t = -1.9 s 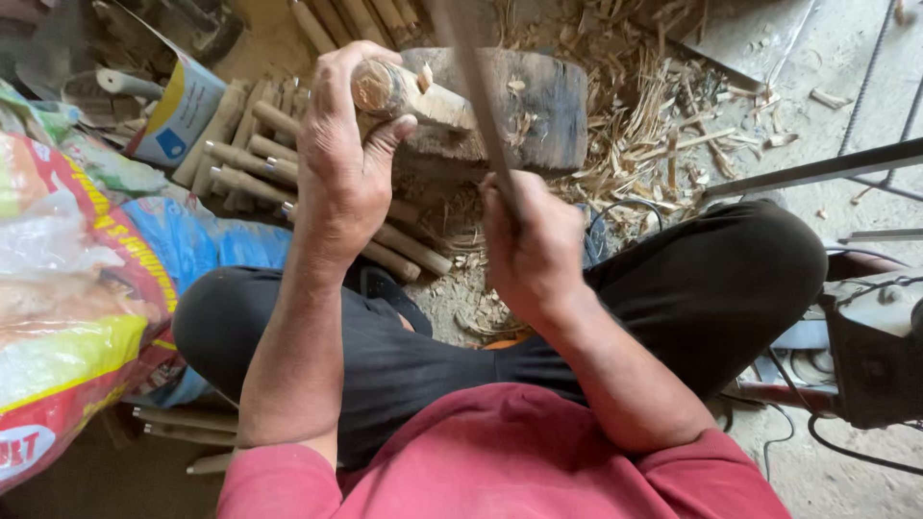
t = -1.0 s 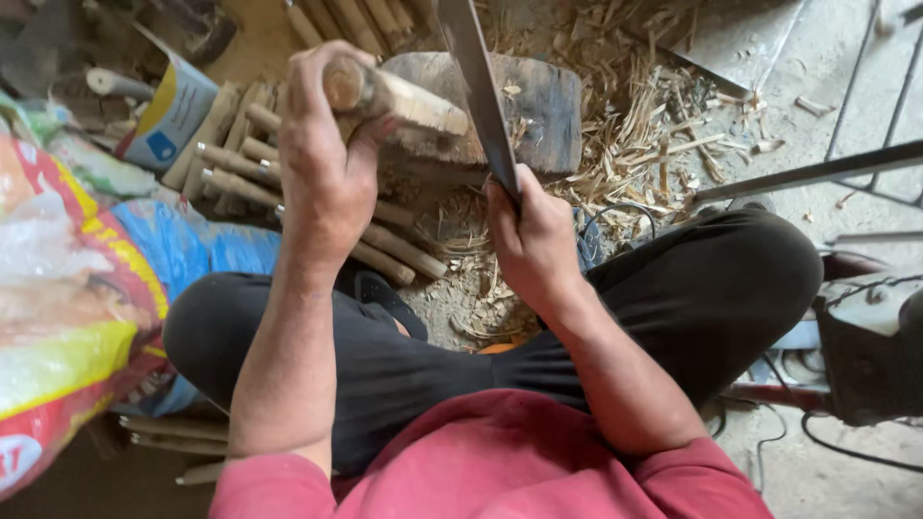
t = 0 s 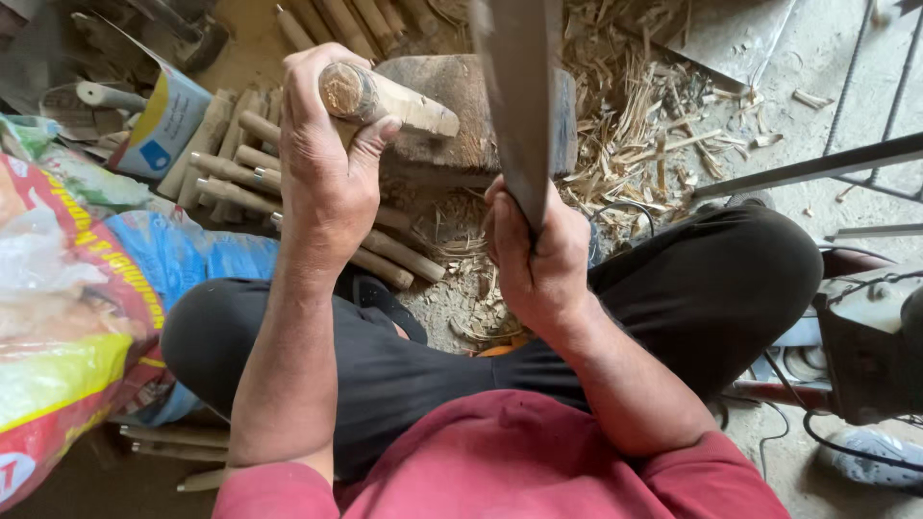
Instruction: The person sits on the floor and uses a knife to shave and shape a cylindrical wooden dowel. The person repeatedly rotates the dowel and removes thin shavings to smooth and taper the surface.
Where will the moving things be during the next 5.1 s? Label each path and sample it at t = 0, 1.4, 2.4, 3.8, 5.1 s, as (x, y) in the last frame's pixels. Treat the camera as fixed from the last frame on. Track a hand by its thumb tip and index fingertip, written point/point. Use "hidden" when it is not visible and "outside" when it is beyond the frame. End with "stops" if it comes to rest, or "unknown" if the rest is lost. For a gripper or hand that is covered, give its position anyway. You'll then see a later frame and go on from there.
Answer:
wooden dowel with metal ferrule: (389, 102) (406, 96) (392, 82) (389, 62) (389, 69)
long knife with red handle: (522, 130) (473, 123) (450, 113) (479, 103) (459, 106)
left hand: (409, 90)/(352, 29) (421, 124)/(366, 66) (427, 102)/(367, 39) (413, 93)/(374, 50) (411, 89)/(346, 17)
right hand: (507, 195)/(496, 199) (470, 178)/(475, 184) (460, 168)/(469, 174) (492, 175)/(482, 190) (473, 168)/(479, 167)

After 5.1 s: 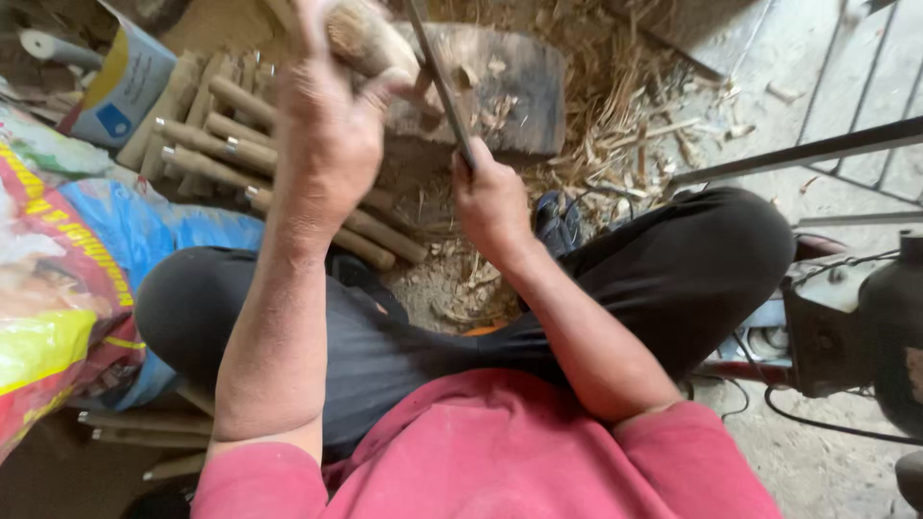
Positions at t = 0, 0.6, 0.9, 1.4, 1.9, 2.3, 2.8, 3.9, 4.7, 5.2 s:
wooden dowel with metal ferrule: (381, 50) (380, 77) (394, 69) (394, 67) (408, 67) (405, 70) (409, 54) (408, 49) (414, 65) (411, 77)
long knife with red handle: (446, 95) (442, 103) (539, 112) (536, 111) (555, 111) (493, 80) (488, 84) (481, 89) (467, 109) (464, 114)
left hand: (402, 72)/outside (401, 87)/(359, 26) (406, 93)/(360, 31) (405, 107)/(374, 64) (420, 99)/(389, 44) (434, 49)/outside (427, 65)/outside (417, 98)/(374, 32) (425, 92)/(387, 28) (424, 99)/(387, 32)
right hand: (460, 157)/(464, 156) (453, 157)/(447, 158) (499, 161)/(485, 164) (498, 163)/(487, 169) (511, 163)/(501, 168) (498, 141)/(486, 153) (484, 131)/(486, 141) (485, 158)/(484, 161) (470, 162)/(467, 167) (466, 165)/(464, 166)

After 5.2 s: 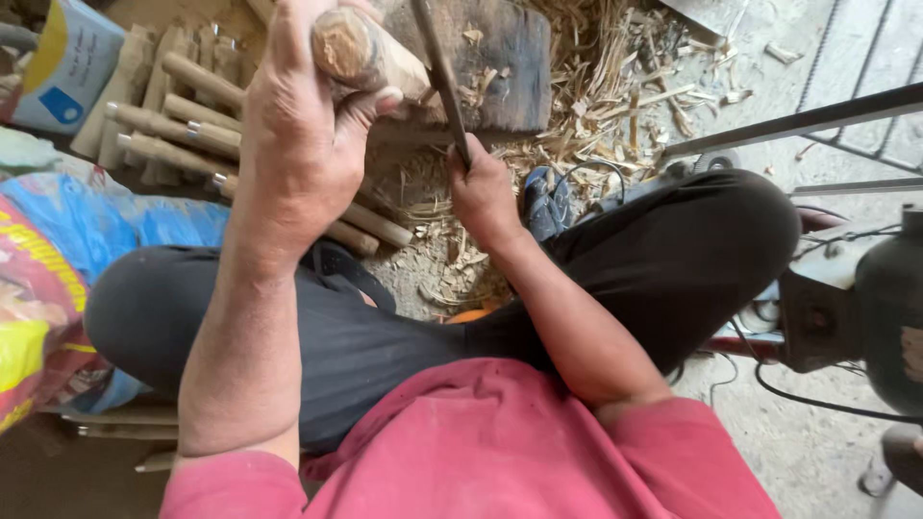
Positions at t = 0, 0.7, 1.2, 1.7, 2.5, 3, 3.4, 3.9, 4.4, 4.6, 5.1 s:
wooden dowel with metal ferrule: (381, 59) (375, 48) (372, 46) (383, 33) (392, 43) (378, 53) (398, 29) (289, 1) (275, 33) (274, 45) outside
long knife with red handle: (447, 89) (463, 85) (455, 89) (470, 79) (453, 82) (438, 84) (462, 79) (423, 61) (431, 71) (437, 81) (437, 83)
left hand: (398, 84)/(347, 6) (391, 96)/(334, 21) (391, 90)/(336, 20) (382, 74)/outside (395, 70)/outside (409, 47)/outside (399, 67)/outside (303, 7)/outside outside outside (261, 8)/outside
right hand: (451, 147)/(449, 148) (462, 149)/(451, 157) (463, 151)/(461, 152) (471, 135)/(467, 150) (453, 117)/(452, 113) (446, 135)/(442, 126) (461, 134)/(455, 129) (427, 143)/(429, 160) (429, 162)/(432, 169) (433, 169)/(439, 177) (444, 158)/(442, 158)

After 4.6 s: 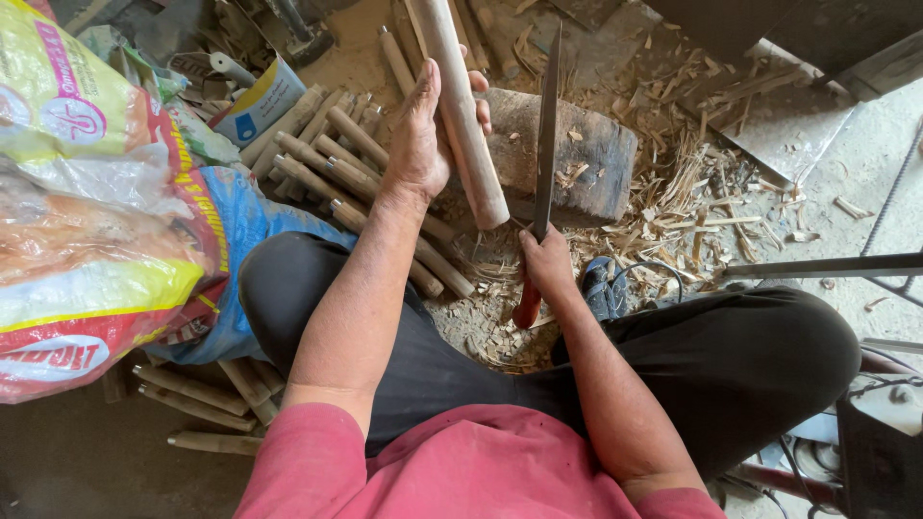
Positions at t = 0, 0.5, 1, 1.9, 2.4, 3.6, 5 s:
wooden dowel with metal ferrule: (460, 110) (471, 74) (495, 110) (507, 136) (518, 130) (523, 130) (527, 141)
long knife with red handle: (545, 166) (546, 166) (583, 148) (587, 158) (612, 159) (559, 137) (557, 151)
left hand: (424, 63)/(464, 46) (472, 85)/(471, 39) (489, 122)/(474, 67) (506, 160)/(488, 106) (525, 157)/(509, 104) (525, 154)/(521, 105) (534, 158)/(523, 109)
right hand: (523, 233)/(525, 240) (537, 224)/(534, 225) (563, 223)/(552, 219) (571, 232)/(569, 217) (588, 234)/(587, 222) (545, 210)/(544, 209) (537, 214)/(533, 208)

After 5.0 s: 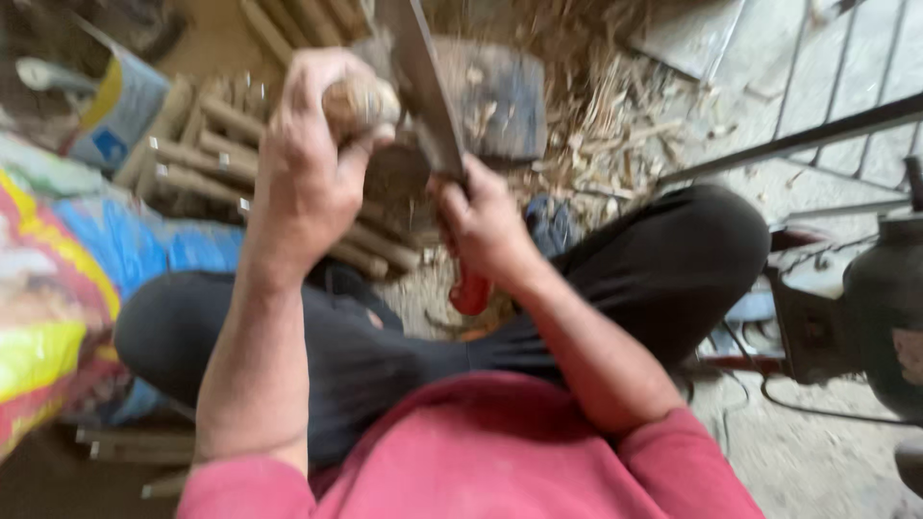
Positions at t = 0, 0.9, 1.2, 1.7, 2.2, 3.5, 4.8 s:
wooden dowel with metal ferrule: (378, 111) (378, 125) (377, 123) (376, 125) (382, 122) (364, 132) (374, 117)
long knife with red handle: (433, 108) (417, 122) (487, 107) (486, 110) (452, 115) (413, 133) (432, 110)
right hand: (434, 185)/(428, 180) (435, 173)/(445, 171) (480, 174)/(478, 187) (481, 182)/(476, 181) (472, 181)/(474, 186) (431, 182)/(435, 179) (454, 177)/(452, 176)

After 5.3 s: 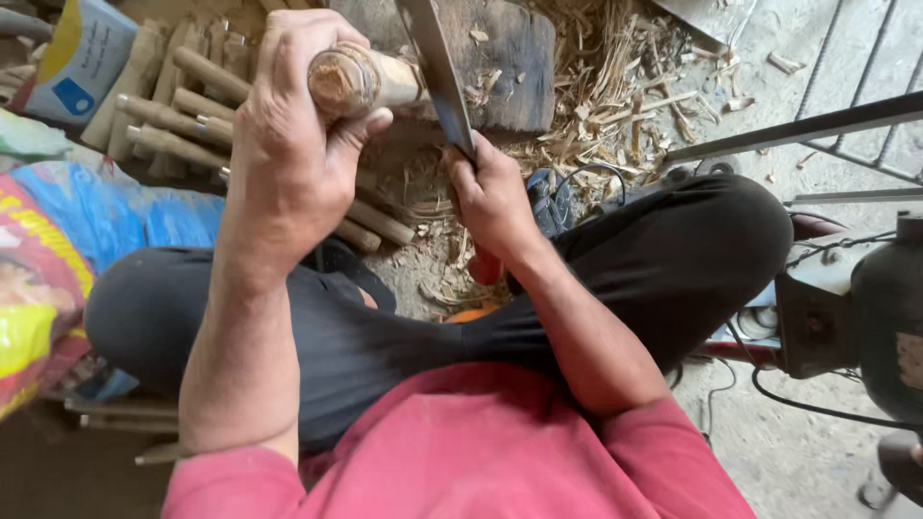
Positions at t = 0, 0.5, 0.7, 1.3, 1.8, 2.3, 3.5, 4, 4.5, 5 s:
wooden dowel with metal ferrule: (375, 81) (376, 85) (378, 87) (409, 136) (397, 157) (351, 77) (328, 104) (337, 96) (360, 109) (349, 133)
long knife with red handle: (444, 87) (449, 96) (494, 94) (442, 102) (460, 88) (485, 105) (394, 104) (403, 89) (410, 98) (395, 116)
left hand: (394, 129)/(350, 75) (396, 131)/(354, 76) (396, 116)/(340, 43) (361, 129)/(371, 72) (360, 99)/(381, 85) (375, 112)/(351, 52) (376, 128)/(317, 78) (385, 141)/(326, 65) (396, 139)/(354, 84) (395, 135)/(344, 67)
right hand: (453, 166)/(443, 170) (437, 160)/(436, 176) (473, 156)/(470, 157) (447, 173)/(437, 177) (465, 179)/(458, 177) (476, 196)/(469, 203) (425, 206)/(419, 203) (422, 201)/(418, 204) (434, 194)/(439, 195) (424, 193)/(428, 187)

